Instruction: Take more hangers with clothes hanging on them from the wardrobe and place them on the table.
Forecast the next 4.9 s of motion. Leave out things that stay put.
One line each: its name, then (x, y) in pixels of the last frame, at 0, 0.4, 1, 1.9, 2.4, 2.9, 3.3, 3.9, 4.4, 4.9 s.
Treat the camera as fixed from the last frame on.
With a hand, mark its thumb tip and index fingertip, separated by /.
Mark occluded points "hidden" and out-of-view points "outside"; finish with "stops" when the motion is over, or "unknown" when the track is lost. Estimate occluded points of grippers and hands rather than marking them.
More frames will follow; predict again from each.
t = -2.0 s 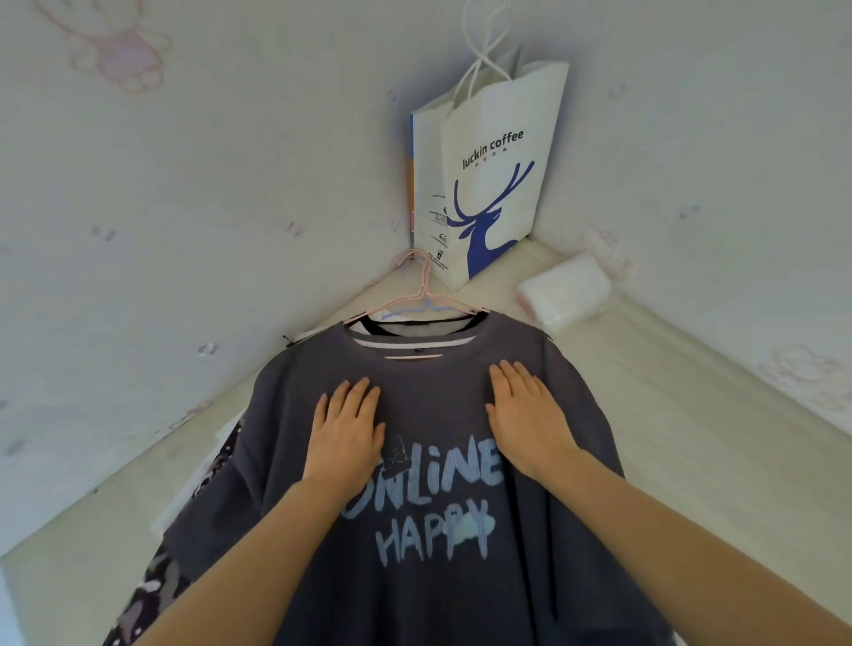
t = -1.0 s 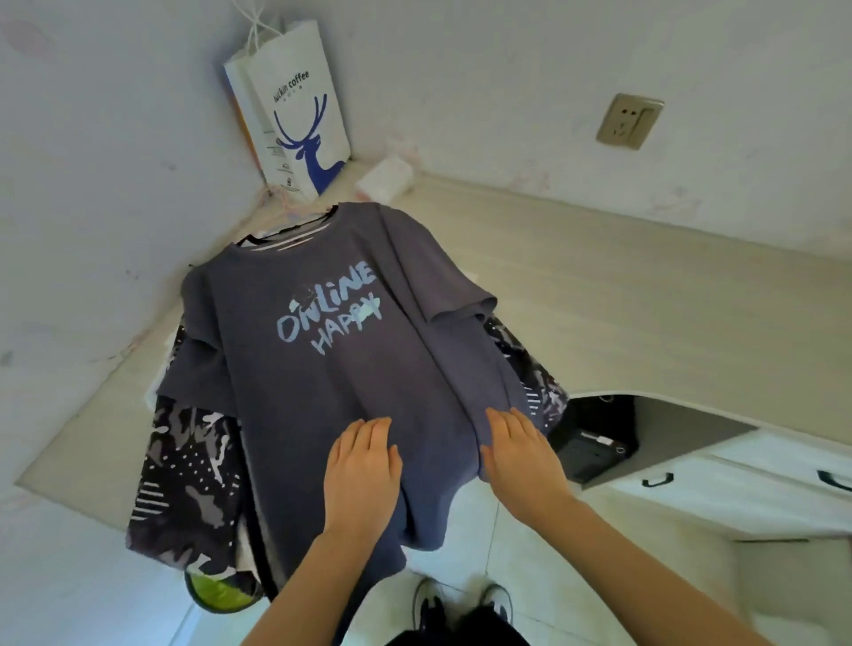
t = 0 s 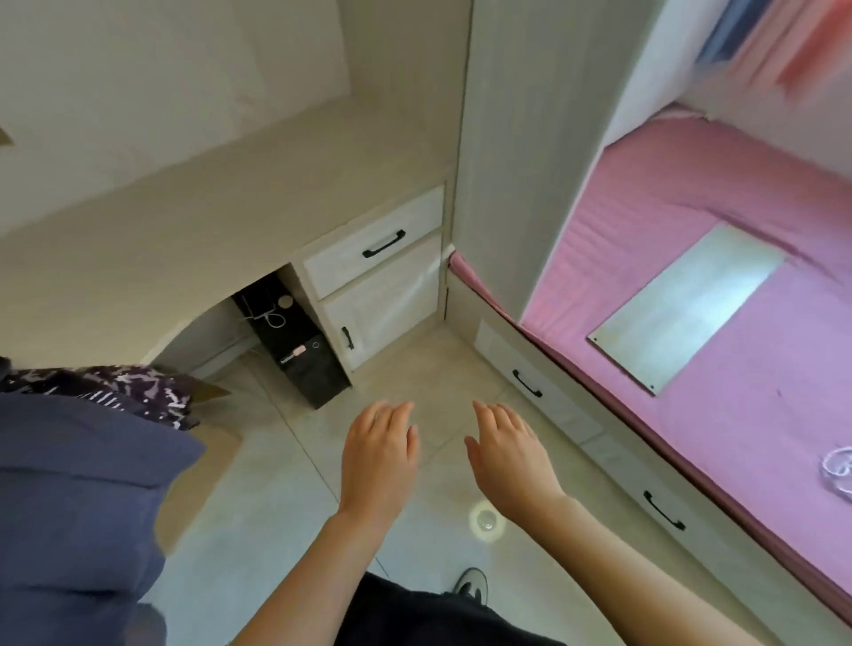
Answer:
left hand: (414, 430)/(409, 408) (561, 414)/(558, 397) (632, 285)/(636, 265) (633, 122)/(633, 103) outside outside outside outside outside outside
right hand: (465, 434)/(476, 396) (617, 441)/(632, 408) (687, 311)/(697, 295) (689, 126)/(693, 116) outside outside outside outside outside outside

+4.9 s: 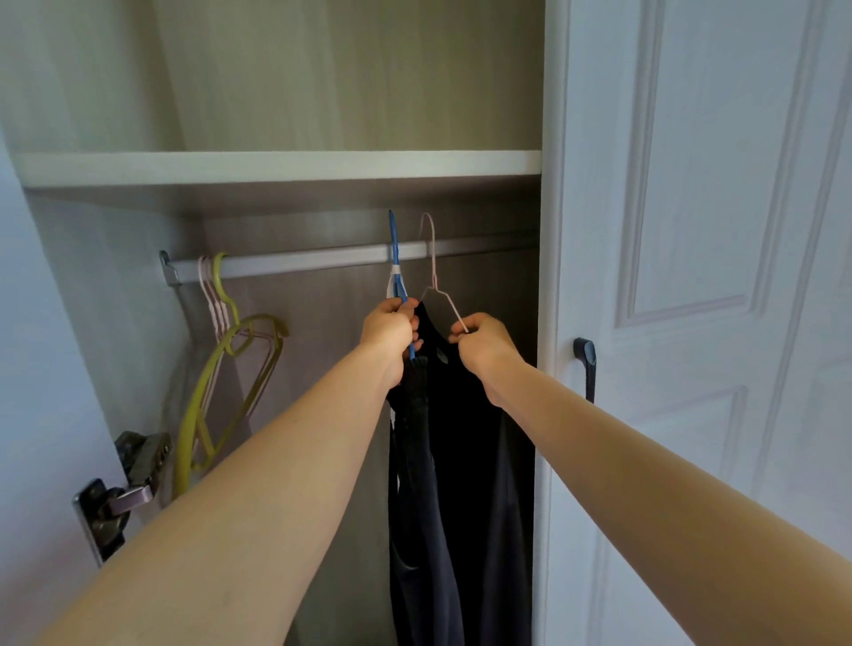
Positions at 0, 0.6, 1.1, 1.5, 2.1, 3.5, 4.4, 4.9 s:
black clothes on blue and pink hangers: (455, 486) (451, 558) outside outside hidden hidden hidden hidden
left hand: (410, 305)/(418, 304) (395, 377)/(407, 369) (406, 522)/(420, 526) outside unknown
right hand: (464, 344)/(452, 329) (460, 403)/(448, 393) (507, 593)/(478, 584) unknown

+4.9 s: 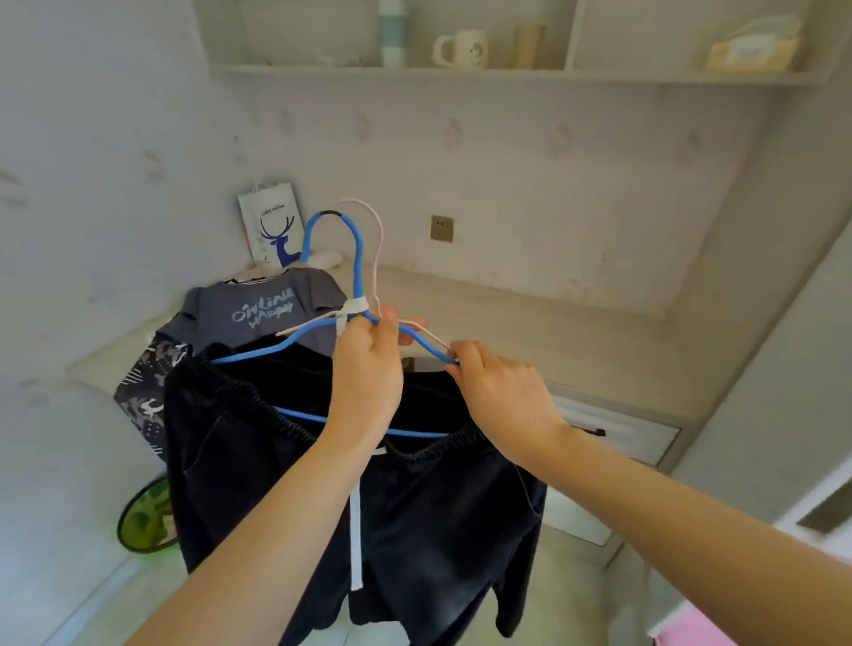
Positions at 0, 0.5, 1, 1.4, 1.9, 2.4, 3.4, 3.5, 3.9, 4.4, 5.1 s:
black clothes on blue and pink hangers: (379, 499) (373, 414) (353, 378) (304, 348) (256, 297) (259, 279) (278, 332) (277, 328) (284, 341) (291, 355) (286, 352)
left hand: (388, 305)/(415, 316) (330, 261)/(347, 261) (242, 274)/(236, 260) (189, 235)/(191, 242) (144, 172)/(141, 185) (172, 175)/(172, 178) (216, 248)/(214, 253) (214, 242)/(212, 247) (219, 261)/(217, 267) (226, 279)/(224, 280) (237, 281)/(231, 277)
right hand: (452, 362)/(463, 366) (395, 284)/(405, 289) (359, 252)/(368, 264) (315, 212)/(325, 220) (274, 158)/(285, 162) (267, 160)/(273, 163) (281, 237)/(280, 239) (278, 232)/(278, 232) (280, 250)/(281, 251) (287, 267)/(286, 269) (284, 268)/(288, 263)

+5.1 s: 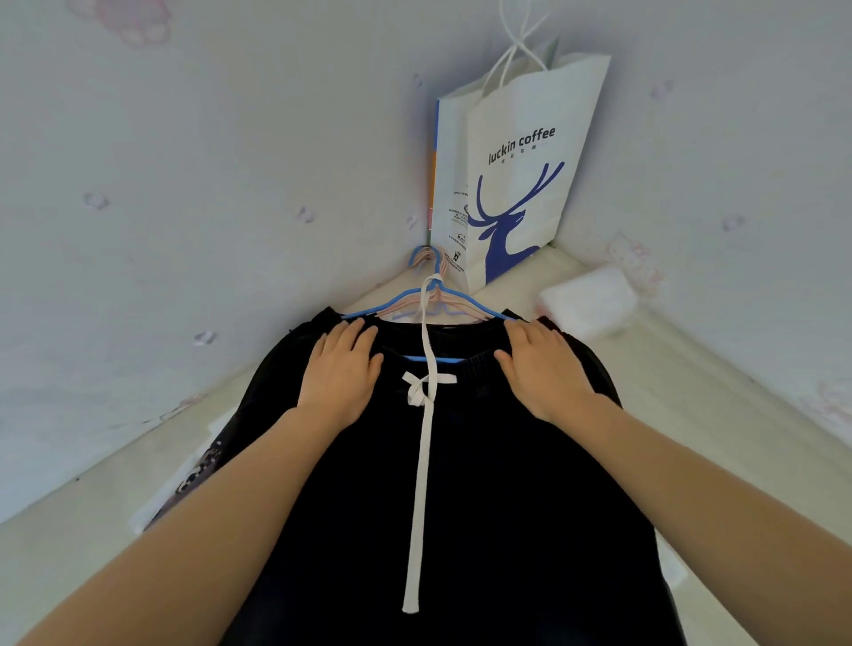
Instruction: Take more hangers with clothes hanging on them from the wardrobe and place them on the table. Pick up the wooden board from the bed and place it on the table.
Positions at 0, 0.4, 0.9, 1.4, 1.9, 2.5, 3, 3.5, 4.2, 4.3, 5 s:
black clothes on blue and pink hangers: (439, 486) (420, 537) (420, 537) (420, 537) (420, 537) (420, 537) (420, 537) hidden hidden hidden hidden
left hand: (377, 354)/(369, 326) (392, 509)/(392, 454) outside outside unknown
right hand: (500, 349)/(511, 321) (499, 508)/(515, 453) outside outside unknown

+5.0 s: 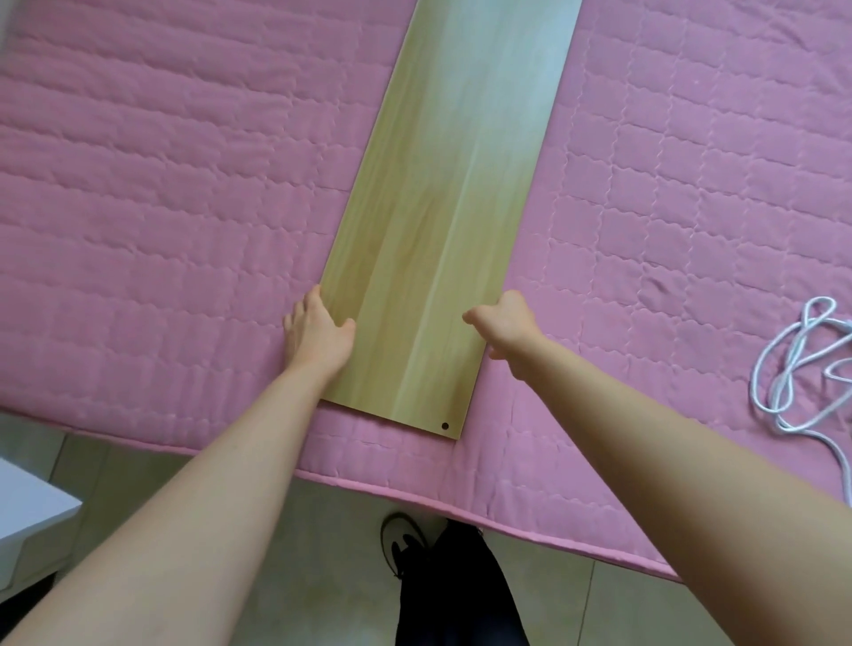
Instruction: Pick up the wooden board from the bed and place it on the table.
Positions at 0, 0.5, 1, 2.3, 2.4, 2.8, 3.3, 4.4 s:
long wooden board: (450, 173) (432, 224) (420, 277) (377, 408) (380, 408) (384, 410) (377, 436) (376, 493)
left hand: (345, 318)/(310, 285) (316, 382)/(284, 343) (318, 402)/(283, 374) (289, 445)/(257, 407) (294, 441)/(259, 410) (275, 446)/(257, 424) (285, 499)/(267, 475) outside
right hand: (475, 318)/(487, 311) (470, 391)/(474, 384) (480, 400)/(471, 394) (413, 455)/(429, 449) (405, 455)/(429, 445) (426, 459)/(438, 451) (340, 414)/(276, 382) (398, 597)/outside

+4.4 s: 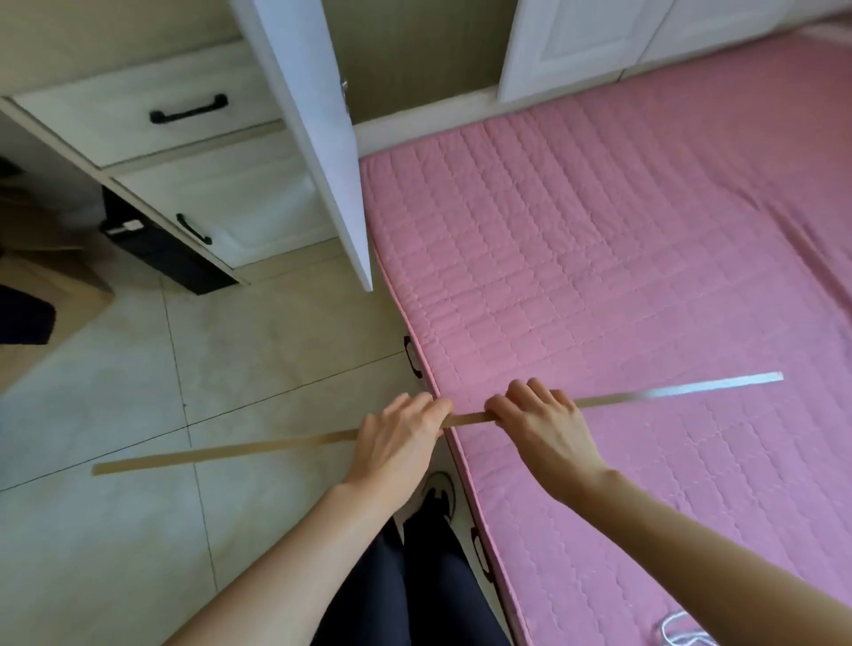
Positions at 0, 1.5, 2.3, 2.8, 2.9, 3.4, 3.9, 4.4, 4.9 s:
long wooden board: (453, 421) outside outside outside outside outside outside outside outside
left hand: (444, 418)/(453, 402) outside outside outside outside outside outside outside outside
right hand: (520, 429)/(500, 413) outside outside outside outside outside outside outside outside

